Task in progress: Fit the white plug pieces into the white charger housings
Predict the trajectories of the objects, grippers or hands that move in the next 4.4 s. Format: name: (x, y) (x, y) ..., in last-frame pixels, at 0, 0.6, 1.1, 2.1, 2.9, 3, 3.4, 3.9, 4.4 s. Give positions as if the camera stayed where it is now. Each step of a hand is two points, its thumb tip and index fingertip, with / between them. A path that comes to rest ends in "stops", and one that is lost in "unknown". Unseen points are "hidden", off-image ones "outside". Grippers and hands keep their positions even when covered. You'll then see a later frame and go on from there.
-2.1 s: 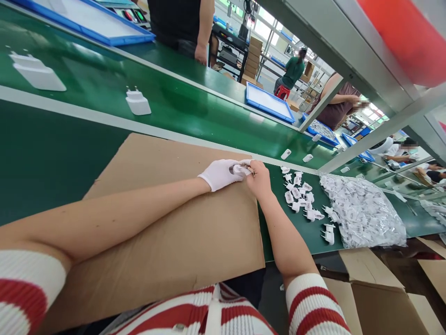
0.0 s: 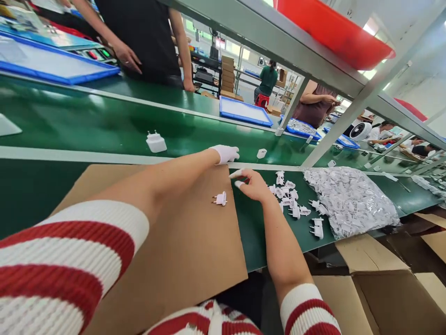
white charger housing: (236, 154) (206, 184) (190, 182) hidden outside stops
white charger housing: (262, 154) (262, 154) (262, 154) (262, 154) (210, 142) (207, 154) (195, 184) (198, 183) (189, 182)
white two-pin plug piece: (220, 199) (235, 177) (215, 179) hidden outside stops
white two-pin plug piece: hidden hidden hidden (256, 186) (210, 176) (211, 181) (211, 191) (184, 175) (181, 180)
left hand: (226, 162)/(237, 161) (216, 188)/(219, 185) (224, 187)/(223, 182) unknown
right hand: (236, 186)/(227, 179) (234, 176)/(231, 175) (226, 182)/(217, 180) (264, 182)/(264, 176) (225, 175)/(226, 176) (222, 180)/(225, 171) (226, 191)/(223, 187) (221, 177)/(219, 171) (223, 188)/(211, 186)

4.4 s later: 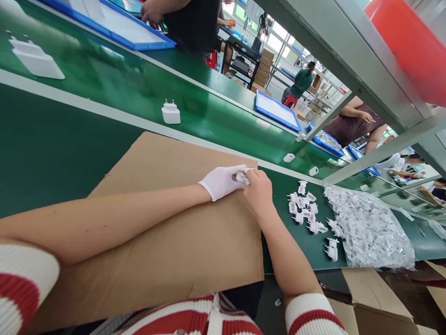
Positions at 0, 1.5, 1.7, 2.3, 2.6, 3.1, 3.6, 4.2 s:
white charger housing: (238, 177) (241, 193) (242, 195) (248, 178) (241, 130) (232, 127) stops
white charger housing: (289, 157) (289, 157) (289, 157) (289, 157) (289, 157) (272, 165) (256, 172) (245, 171)
white two-pin plug piece: (244, 177) (244, 219) (248, 217) (254, 176) (246, 125) (235, 120) stops
white two-pin plug piece: hidden hidden hidden hidden (285, 184) (270, 177) (257, 184) (249, 173)
left hand: (248, 184)/(245, 181) (246, 184)/(244, 181) (245, 187)/(249, 174) (244, 177)/(241, 175) (233, 136)/(229, 138) (252, 144)/(244, 137) (240, 176)/(250, 171) (250, 180)/(245, 177)
right hand: (253, 186)/(242, 180) (252, 187)/(246, 175) (252, 186)/(254, 168) (299, 188)/(298, 183) (283, 187)/(283, 179) (265, 177)/(268, 170) (253, 184)/(255, 179) (256, 181)/(246, 177)

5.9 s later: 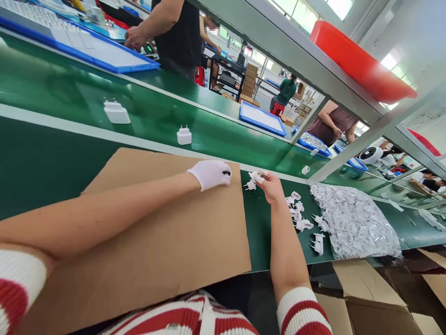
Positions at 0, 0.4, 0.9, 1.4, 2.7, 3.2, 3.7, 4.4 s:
white charger housing: (226, 174) (213, 179) (215, 179) (219, 180) hidden (23, 82) stops
white two-pin plug piece: (252, 182) (225, 178) (225, 178) (225, 179) hidden (13, 69) stops
white two-pin plug piece: hidden hidden hidden hidden (244, 179) (254, 185) stops
left hand: (229, 179)/(226, 178) (234, 187)/(230, 185) (234, 186)/(236, 181) (233, 186)/(234, 178) unknown
right hand: (252, 176)/(255, 173) (236, 182)/(230, 175) (240, 185)/(232, 181) (240, 186)/(231, 181) (243, 178)/(240, 173) (236, 185)/(235, 176) stops

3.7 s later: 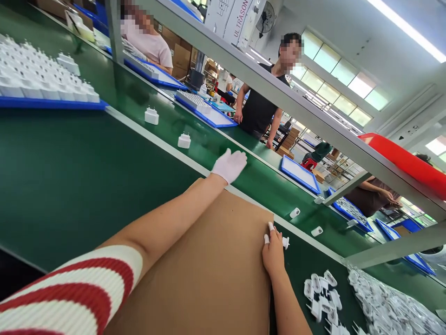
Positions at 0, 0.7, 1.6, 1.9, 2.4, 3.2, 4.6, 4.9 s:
white charger housing: (295, 213) (295, 213) (295, 213) (295, 213) (295, 213) (268, 193) (256, 229) (256, 229)
white charger housing: (317, 231) (317, 231) (317, 231) (317, 231) (317, 231) (317, 231) hidden (256, 190)
white two-pin plug piece: (285, 242) (285, 242) (286, 240) (283, 242) (286, 239) (263, 236) (270, 236) (268, 236)
left hand: (226, 143)/(239, 144) (218, 149)/(232, 153) (216, 134)/(237, 138) (230, 141)/(244, 145) (241, 177)/(238, 182) (257, 191)/(255, 186) (252, 198)/(266, 186) (243, 198)/(251, 196)
right hand: (267, 238)/(266, 226) (267, 238)/(265, 227) (271, 239)/(267, 229) (284, 247)/(281, 233) (285, 239)/(285, 233) (259, 235)/(258, 230) (270, 234)/(271, 226) (267, 235)/(267, 227)

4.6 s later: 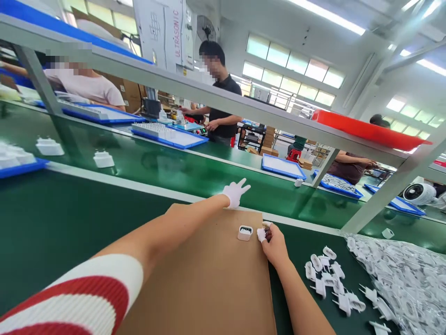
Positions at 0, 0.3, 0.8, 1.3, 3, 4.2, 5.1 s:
white charger housing: (245, 233) (245, 233) (245, 233) (246, 230) (244, 232) (204, 185) (157, 181)
white charger housing: hidden (236, 195) (216, 219) (210, 219) (210, 219) (210, 219) (241, 230)
white two-pin plug piece: (262, 234) (263, 237) (261, 239) (259, 232) (247, 233) (205, 179) (156, 176)
white two-pin plug piece: hidden hidden hidden hidden hidden (295, 236) (263, 236)
left hand: (237, 204)/(249, 188) (227, 207)/(237, 202) (223, 227)/(215, 220) (251, 238)/(253, 231) (254, 240)/(258, 225) (213, 187)/(206, 183) (249, 239)/(246, 230)
right hand: (261, 232)/(261, 224) (259, 234)/(258, 227) (260, 234)/(257, 229) (264, 227)/(264, 222) (258, 237)/(252, 233) (296, 239)/(291, 234) (262, 238)/(259, 235)

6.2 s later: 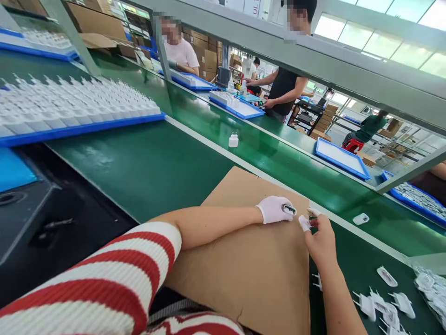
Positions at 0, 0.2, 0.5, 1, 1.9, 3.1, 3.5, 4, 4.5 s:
white charger housing: (288, 210) (292, 212) (294, 215) (296, 217) (289, 176) (266, 160) stops
white charger housing: (361, 219) (361, 219) (361, 219) (361, 219) (361, 219) hidden (320, 236) (308, 229) (294, 219)
white two-pin plug piece: (305, 223) (310, 227) (318, 223) (308, 218) (299, 175) (268, 156) stops
white two-pin plug piece: hidden hidden hidden hidden (320, 248) (295, 229) (310, 218) (312, 221) (298, 223)
left hand: (291, 219)/(292, 211) (293, 220)/(292, 213) (295, 225)/(290, 220) (295, 224)/(295, 215) (285, 175)/(281, 178) unknown
right hand: (304, 221)/(305, 213) (301, 222)/(301, 219) (303, 222)/(296, 210) (305, 228)/(298, 224) (329, 252)/(321, 241) (296, 230)/(293, 225) (307, 213)/(306, 215) (306, 218)/(309, 215) (303, 230)/(299, 220)

